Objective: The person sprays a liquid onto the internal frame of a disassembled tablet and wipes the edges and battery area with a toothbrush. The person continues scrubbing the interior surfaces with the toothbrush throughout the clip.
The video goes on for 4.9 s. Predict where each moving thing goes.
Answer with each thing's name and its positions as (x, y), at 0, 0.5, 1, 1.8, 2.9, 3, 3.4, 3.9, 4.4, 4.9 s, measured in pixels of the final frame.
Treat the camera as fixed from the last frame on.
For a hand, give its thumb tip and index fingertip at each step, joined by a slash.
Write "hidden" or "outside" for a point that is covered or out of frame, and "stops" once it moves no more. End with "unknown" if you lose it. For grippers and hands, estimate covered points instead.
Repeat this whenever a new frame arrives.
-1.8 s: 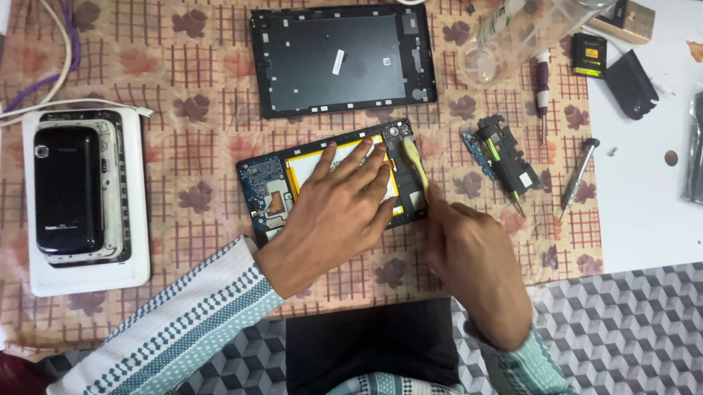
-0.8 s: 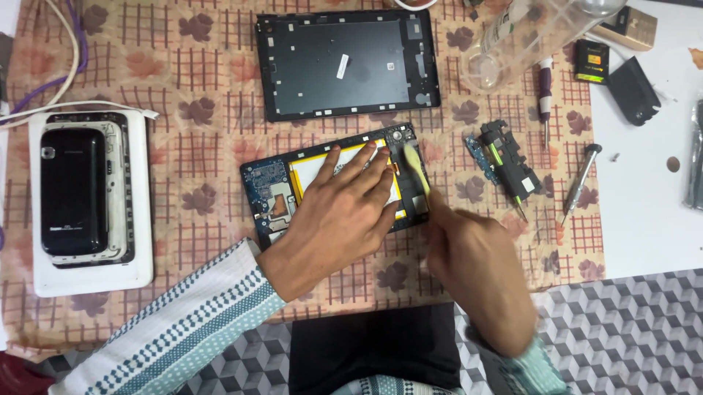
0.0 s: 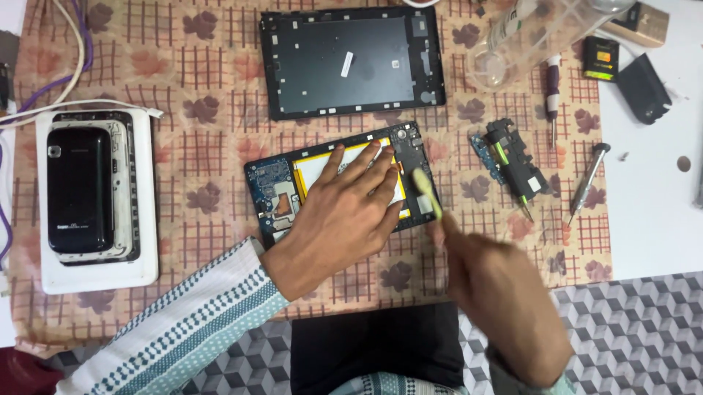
yellow toothbrush: (435, 206) (436, 168) (441, 176) (435, 158) (404, 161) (408, 170) (418, 191) (412, 175) (405, 170) (409, 175)
left hand: (393, 207)/(387, 173) (397, 212)/(388, 173) (404, 226)/(389, 171) (403, 228)/(389, 175) (398, 212)/(385, 171) (397, 209)/(386, 170) (392, 205)/(384, 172) (393, 202)/(383, 173) stops
right hand: (450, 250)/(438, 221) (447, 208)/(443, 182) (452, 219)/(441, 188) (448, 197)/(438, 170) (421, 211)/(412, 177) (422, 216)/(414, 184) (428, 229)/(420, 198) (425, 218)/(419, 180) (427, 225)/(418, 182) (424, 212)/(415, 176)

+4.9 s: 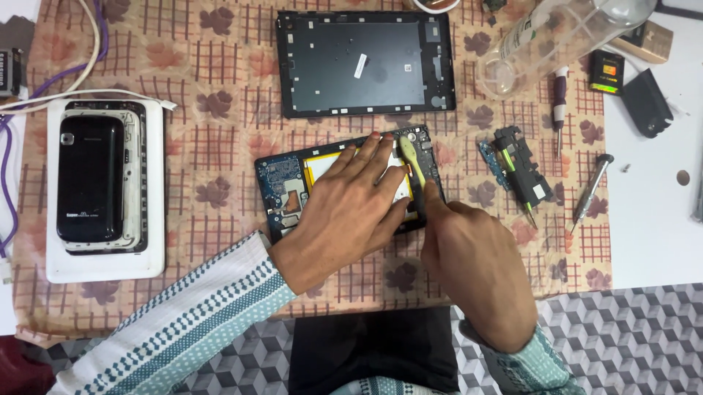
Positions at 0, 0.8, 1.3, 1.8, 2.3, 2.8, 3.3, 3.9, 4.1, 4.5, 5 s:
yellow toothbrush: (420, 176) (422, 161) (421, 160) (420, 164) (417, 164) (425, 190) (425, 187) (429, 177) (428, 164) (432, 176) (428, 170)
right hand: (434, 212)/(426, 177) (446, 197)/(433, 168) (447, 202)/(432, 174) (435, 196)/(424, 182) (442, 197)/(425, 174) (443, 228)/(432, 196) (436, 225)/(429, 195) (443, 219)/(435, 186) (442, 205)/(433, 173) (440, 201)/(431, 182) (443, 204)/(438, 177)

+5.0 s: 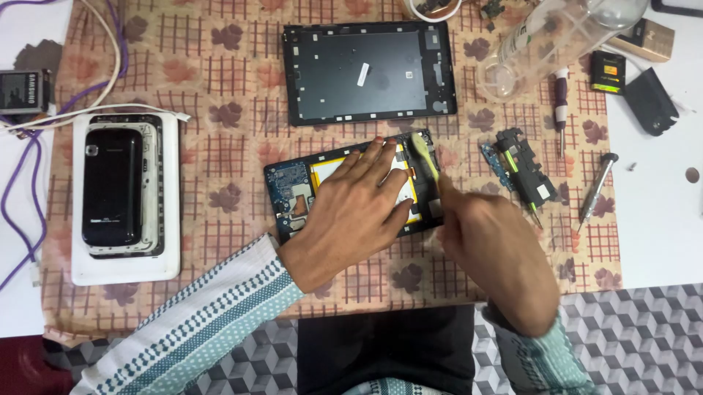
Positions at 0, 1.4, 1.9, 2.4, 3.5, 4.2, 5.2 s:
yellow toothbrush: (434, 172) (439, 155) (432, 161) (451, 164) (441, 162) (440, 166) hidden
left hand: (402, 201)/(395, 173) (401, 200)/(394, 172) (401, 199)/(394, 171) (403, 202)/(395, 173) (399, 201)/(390, 176) (400, 202)/(393, 172) (416, 210)/(400, 156)
right hand: (450, 205)/(445, 179) (442, 195)/(431, 169) (443, 193)/(434, 166) (472, 193)/(458, 166) (468, 188)/(451, 168) (461, 188)/(447, 169) (379, 219)/(384, 222)

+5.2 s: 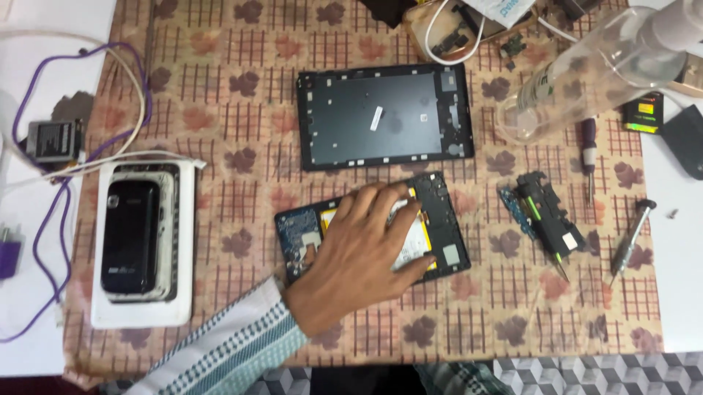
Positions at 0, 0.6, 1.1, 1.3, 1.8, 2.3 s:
yellow toothbrush: hidden hidden hidden (442, 394) (689, 235) outside
opened tablet with yellow-edged battery: (372, 235) (372, 235) (372, 235) (367, 237) (365, 249) (367, 255)
silver precision screwdriver: (632, 240) (632, 240) (632, 240) (632, 240) (632, 240) (631, 308)
left hand: (428, 263)/(411, 206) (425, 253)/(409, 202) (433, 285)/(407, 198) (433, 295)/(408, 204) (427, 330)/(449, 225) (431, 331)/(455, 225)
right hand: (396, 254)/(402, 256) (379, 212)/(389, 216) (417, 344)/(428, 343) outside (631, 247)/(644, 258) (613, 286)/(635, 288)

